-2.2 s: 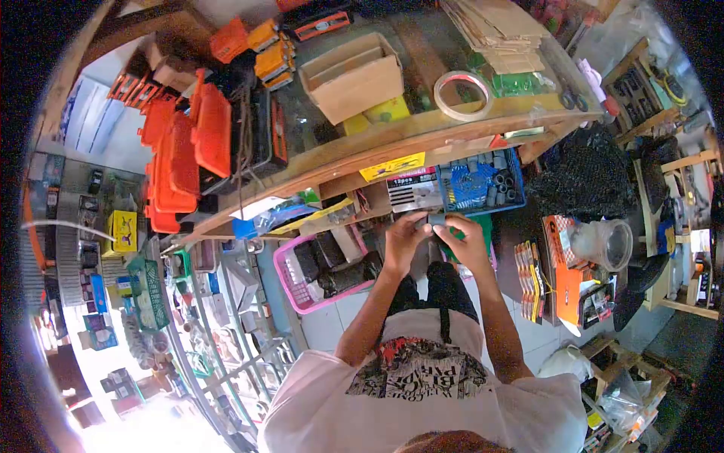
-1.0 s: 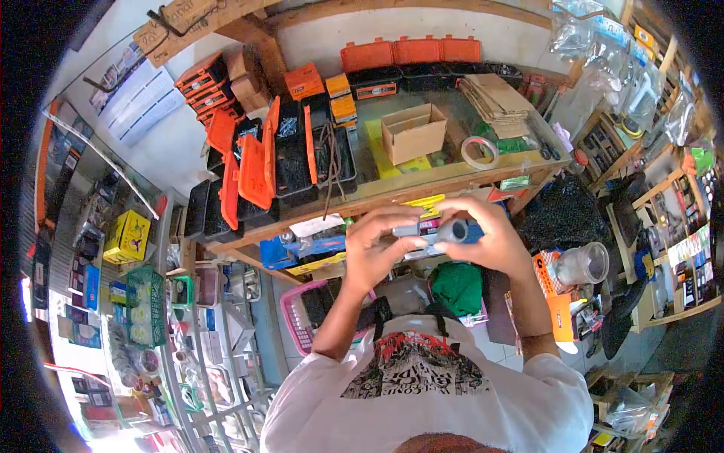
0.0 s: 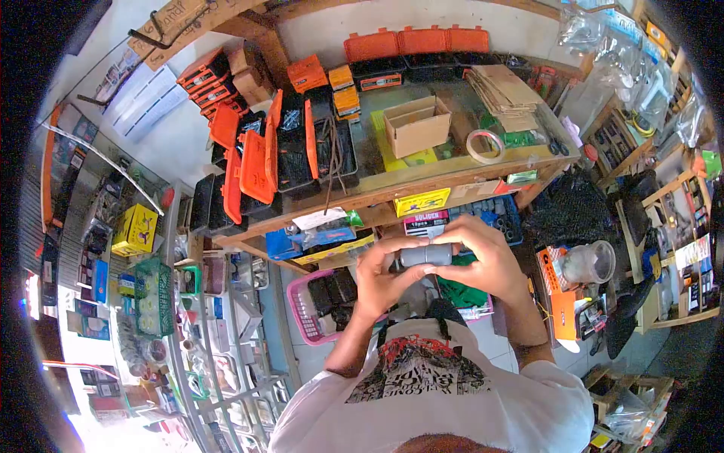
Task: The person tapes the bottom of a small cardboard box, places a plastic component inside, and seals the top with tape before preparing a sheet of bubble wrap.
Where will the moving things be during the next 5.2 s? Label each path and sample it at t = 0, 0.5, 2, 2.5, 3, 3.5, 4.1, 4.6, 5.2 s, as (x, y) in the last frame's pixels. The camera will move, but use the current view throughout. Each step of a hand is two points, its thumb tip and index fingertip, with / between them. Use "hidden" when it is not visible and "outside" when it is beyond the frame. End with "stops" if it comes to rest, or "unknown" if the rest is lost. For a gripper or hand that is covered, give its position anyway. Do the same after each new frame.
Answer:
gray plastic pipe fitting: (428, 256) (430, 262) (408, 125) hidden hidden hidden hidden hidden hidden
left hand: (431, 271)/(414, 243) (434, 267)/(417, 237) (402, 144)/(398, 126) (412, 142)/(380, 118) (396, 126)/(386, 117) (397, 125)/(391, 115) (407, 124)/(402, 114) (403, 112)/(393, 108) (403, 112)/(392, 111)
right hand: (435, 271)/(435, 241) (437, 276)/(432, 249) (421, 123)/(414, 117) (444, 96)/(439, 83) (434, 105)/(433, 92) (425, 107)/(429, 104) (416, 106)/(411, 105) (413, 106)/(412, 105) (415, 103)/(427, 103)

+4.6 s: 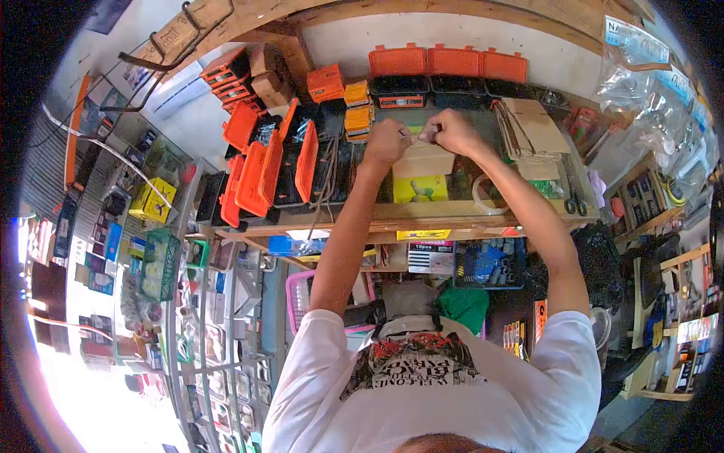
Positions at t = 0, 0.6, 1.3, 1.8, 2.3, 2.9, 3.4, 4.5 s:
left hand: (413, 142)/(404, 135) (414, 141)/(403, 138) (404, 136)/(393, 135) (417, 154)/(398, 128) (415, 161)/(410, 136) (416, 168)/(412, 141) (421, 173)/(417, 145) unknown
right hand: (424, 137)/(425, 135) (429, 133)/(442, 134) (435, 134)/(426, 134) (432, 126)/(431, 122) (450, 152)/(447, 137) (449, 148)/(439, 136) (438, 134)/(439, 131) (411, 134)/(415, 129)

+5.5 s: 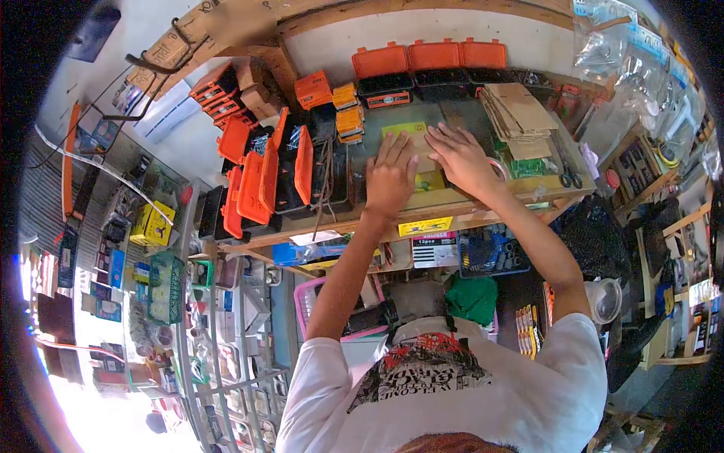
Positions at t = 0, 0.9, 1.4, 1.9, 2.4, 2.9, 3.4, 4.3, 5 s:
roll of clear tape: (494, 171) (494, 171) (492, 173) (491, 176) (489, 178) (469, 181) (431, 204) (384, 366) (362, 369)
left hand: (414, 159)/(409, 143) (432, 154)/(430, 139) (429, 153)/(431, 141) (405, 155)/(408, 154) (406, 164)/(402, 154) (447, 191)/(443, 169) (421, 215)/(415, 212) (383, 336)/(378, 331) (364, 340)/(361, 335)
right hand: (434, 156)/(430, 136) (470, 177)/(469, 165) (446, 154)/(444, 152) (444, 152)/(442, 150) (480, 174)/(484, 168) (473, 200)/(473, 189) (432, 232)/(434, 217) (395, 370)/(386, 360) (575, 179)/(580, 172)

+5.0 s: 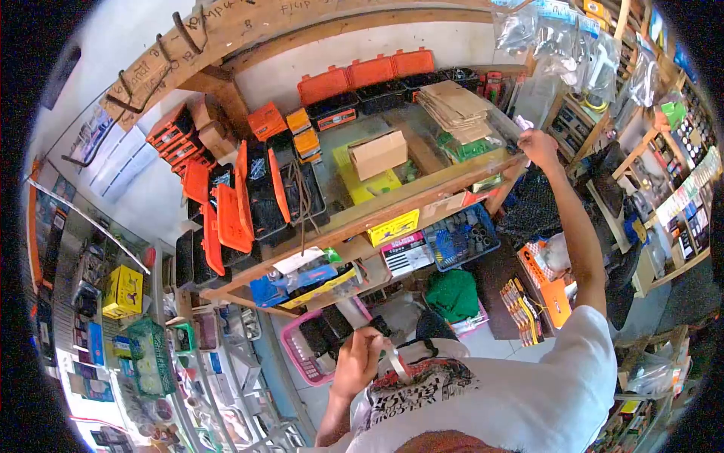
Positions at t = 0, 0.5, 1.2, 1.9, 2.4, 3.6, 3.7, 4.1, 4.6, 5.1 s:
roll of clear tape: (395, 360) (398, 346) (396, 348) (399, 350) (392, 353) (397, 350) (398, 348) (407, 339) stops
black-handled scissors: (512, 146) (516, 143) (525, 160) (433, 308) (416, 321) (417, 318) (418, 317) (428, 302) (452, 161) (445, 152)
strip of clear tape: hidden hidden hidden hidden hidden hidden hidden hidden (386, 315) (374, 327)
left hand: (380, 341)/(375, 336) (389, 330)/(378, 325) (384, 333)/(375, 323) (385, 322)/(376, 322) (379, 323)/(370, 321) (392, 333)/(374, 313) (392, 330)/(375, 310) (400, 322)/(385, 304) (400, 318)/(379, 307) (392, 330)/(369, 331)
right hand: (519, 145)/(521, 138) (516, 146)/(522, 135) (523, 167)/(521, 145) (466, 315)/(440, 297) (447, 322)/(425, 313) (442, 317)/(426, 315) (444, 316)/(428, 312) (449, 303)/(436, 294) (462, 173)/(461, 160) (447, 164)/(451, 154)

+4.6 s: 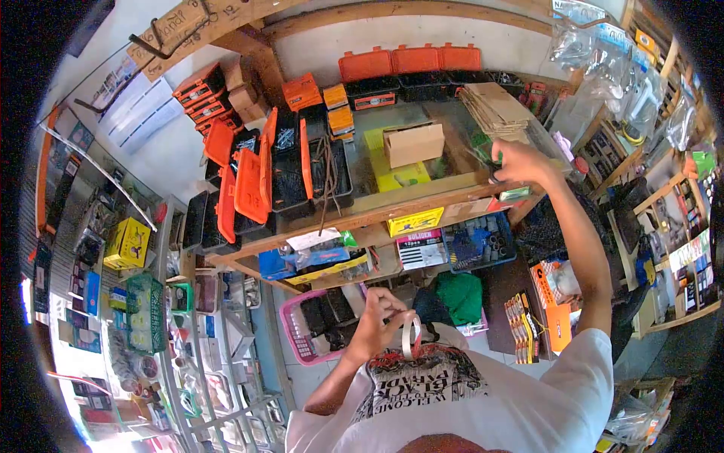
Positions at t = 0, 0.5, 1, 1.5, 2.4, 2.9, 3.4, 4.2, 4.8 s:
roll of clear tape: (411, 336) (409, 339) (418, 330) (480, 221) (484, 161) stops
strip of clear tape: (395, 310) (381, 321) (373, 325) (404, 221) (431, 190) (459, 168) (451, 122) (442, 124) (436, 155)
left hand: (409, 316)/(389, 301) (398, 327)/(375, 324) (402, 319)/(371, 323) (424, 248)/(412, 226) (420, 223)/(416, 192) (450, 194)/(442, 164) (442, 150)/(428, 116) (422, 164)/(417, 142) (430, 179)/(425, 155)
right hand: (496, 179)/(497, 166) (482, 167)/(488, 157) (420, 317)/(413, 305) (492, 208)/(491, 211) (447, 199)/(448, 166) (462, 175)/(468, 158) (472, 121)/(467, 116) (459, 139)/(457, 127) (436, 165)/(445, 138)

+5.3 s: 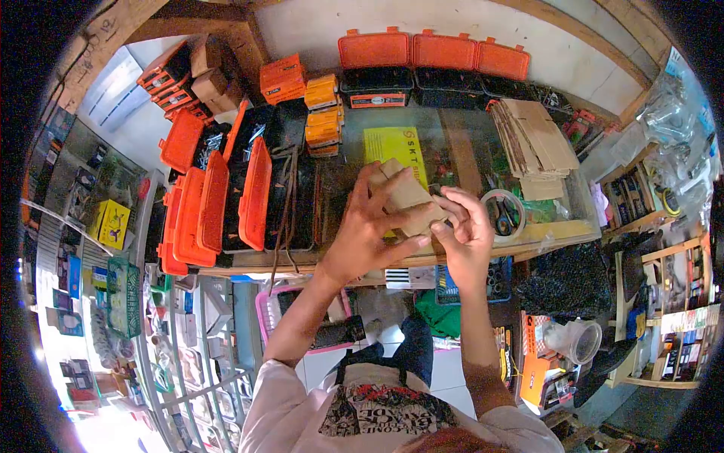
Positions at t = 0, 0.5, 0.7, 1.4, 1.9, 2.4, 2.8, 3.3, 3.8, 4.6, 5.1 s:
strip of clear tape: (437, 213) (438, 216) (436, 218) (427, 223) (425, 226) (430, 229) (430, 229) (429, 229) (425, 227) (421, 222) (418, 220)
left hand: (421, 241)/(428, 211) (420, 240)/(429, 211) (420, 240)/(429, 210) (421, 248)/(425, 208) (418, 248)/(423, 216) (420, 248)/(419, 222) (419, 248)/(421, 222) (419, 246)/(423, 221) (417, 242)/(421, 218) (421, 242)/(414, 217) (423, 243)/(416, 207)
right hand: (431, 225)/(451, 192) (435, 225)/(455, 194) (471, 240)/(470, 206) (497, 265)/(463, 228) (497, 261)/(462, 228) (490, 263)/(464, 233) (450, 242)/(453, 231) (434, 233)/(453, 238) (426, 233)/(444, 246) (434, 250)/(425, 222) (432, 257)/(426, 224)

